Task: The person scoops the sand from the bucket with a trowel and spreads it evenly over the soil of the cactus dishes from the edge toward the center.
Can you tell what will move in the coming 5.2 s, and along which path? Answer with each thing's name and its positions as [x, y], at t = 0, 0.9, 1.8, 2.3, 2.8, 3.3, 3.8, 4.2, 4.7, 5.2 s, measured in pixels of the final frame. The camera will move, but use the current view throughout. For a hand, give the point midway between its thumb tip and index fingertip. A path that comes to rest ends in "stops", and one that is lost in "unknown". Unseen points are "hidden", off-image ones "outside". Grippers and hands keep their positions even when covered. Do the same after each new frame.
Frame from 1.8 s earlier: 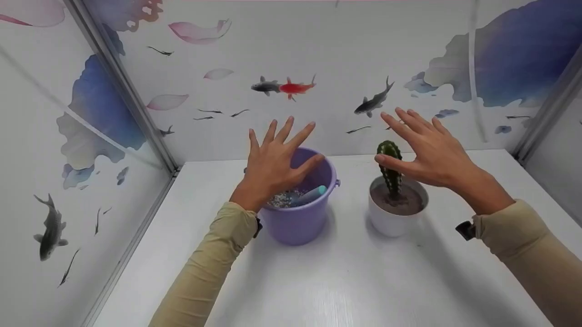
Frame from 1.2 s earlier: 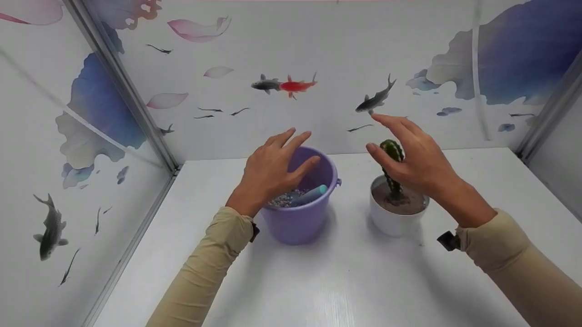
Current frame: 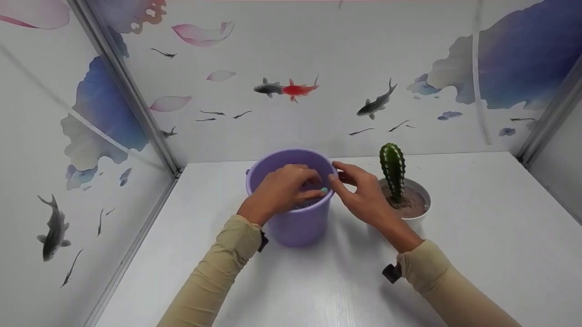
light blue plastic trowel: [320, 192] [294, 173] [283, 191] [279, 193] [280, 195] [279, 194] [281, 194] stops
left hand: [326, 191] [308, 175] [286, 172] [275, 185] [275, 191] [271, 177] [273, 180] [276, 186] [277, 191] [278, 193]

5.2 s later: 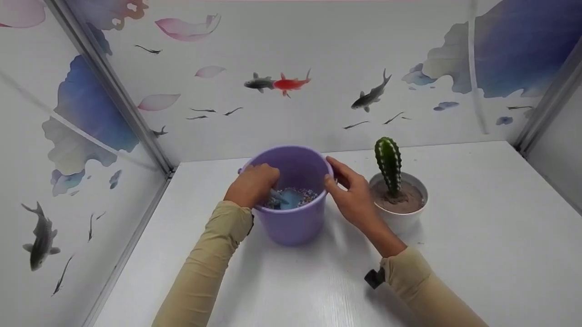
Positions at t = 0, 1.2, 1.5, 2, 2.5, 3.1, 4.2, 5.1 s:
light blue plastic trowel: [278, 195] [283, 195] [284, 197] [287, 194] [289, 191] [287, 185] [279, 175] [295, 167]
left hand: [272, 192] [272, 193] [276, 195] [280, 193] [281, 190] [277, 186] [268, 179] [282, 171]
right hand: [330, 167] [330, 168] [330, 168] [330, 168] [330, 168] [330, 167] [330, 167] [355, 180]

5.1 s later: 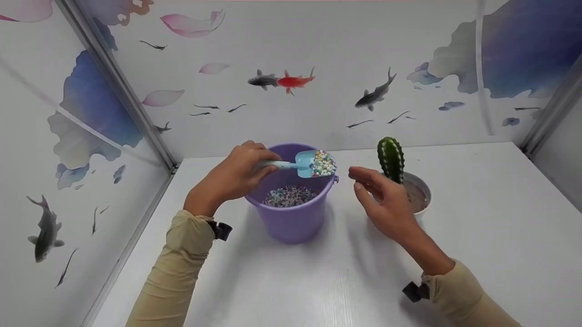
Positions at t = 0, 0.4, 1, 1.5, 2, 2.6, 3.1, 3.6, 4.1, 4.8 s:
light blue plastic trowel: [296, 165] [315, 167] [328, 169] [339, 172] [344, 174] [348, 175] [350, 175] [349, 174] [350, 173] [352, 171]
left hand: [284, 169] [301, 170] [314, 171] [327, 173] [332, 174] [339, 174] [342, 174] stops
right hand: [356, 179] [401, 172] [412, 178] [409, 193] stops

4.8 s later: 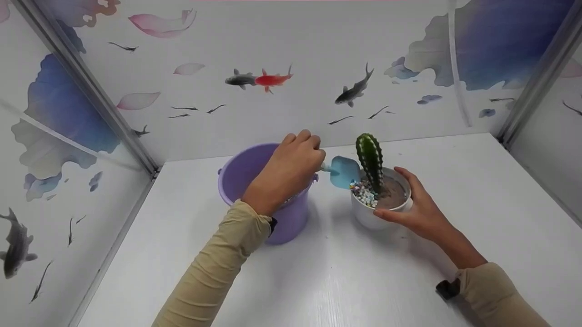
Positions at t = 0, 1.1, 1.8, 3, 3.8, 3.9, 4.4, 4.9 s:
light blue plastic trowel: [331, 169] [328, 165] [306, 158] [260, 168] [260, 172] [261, 172] [262, 175] [256, 176]
left hand: [321, 169] [317, 165] [295, 161] [246, 176] stops
right hand: [388, 190] [389, 190] [390, 189] [397, 168] [316, 186] [310, 184] [308, 170] [310, 170]

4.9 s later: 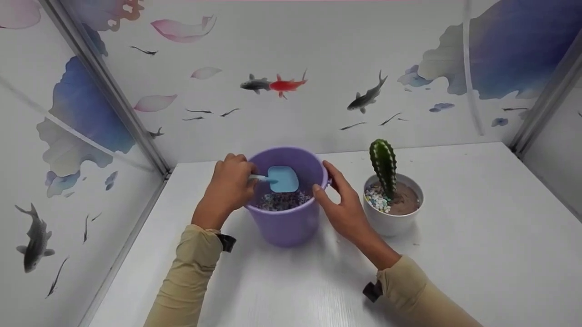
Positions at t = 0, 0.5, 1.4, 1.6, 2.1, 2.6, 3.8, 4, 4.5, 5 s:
light blue plastic trowel: [270, 179] [265, 191] [270, 189] [271, 189] [268, 192] [270, 196] [276, 201] [278, 200] [282, 199] [284, 196]
left hand: [263, 180] [260, 181] [264, 181] [265, 178] [264, 181] [266, 185] [272, 198] [274, 198] [281, 199] [281, 195]

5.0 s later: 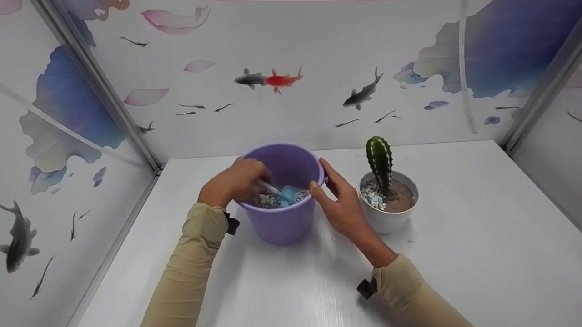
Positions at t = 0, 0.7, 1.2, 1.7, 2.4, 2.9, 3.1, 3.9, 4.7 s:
light blue plastic trowel: [279, 193] [277, 188] [270, 178] [268, 177] [269, 168] [274, 164] [277, 164] [300, 165] [322, 170]
left hand: [276, 192] [271, 189] [262, 181] [260, 180] [260, 172] [266, 169] [268, 168] [291, 169] [311, 174]
right hand: [319, 172] [320, 172] [320, 172] [320, 171] [319, 171] [321, 173] [327, 178] [388, 170] [400, 182]

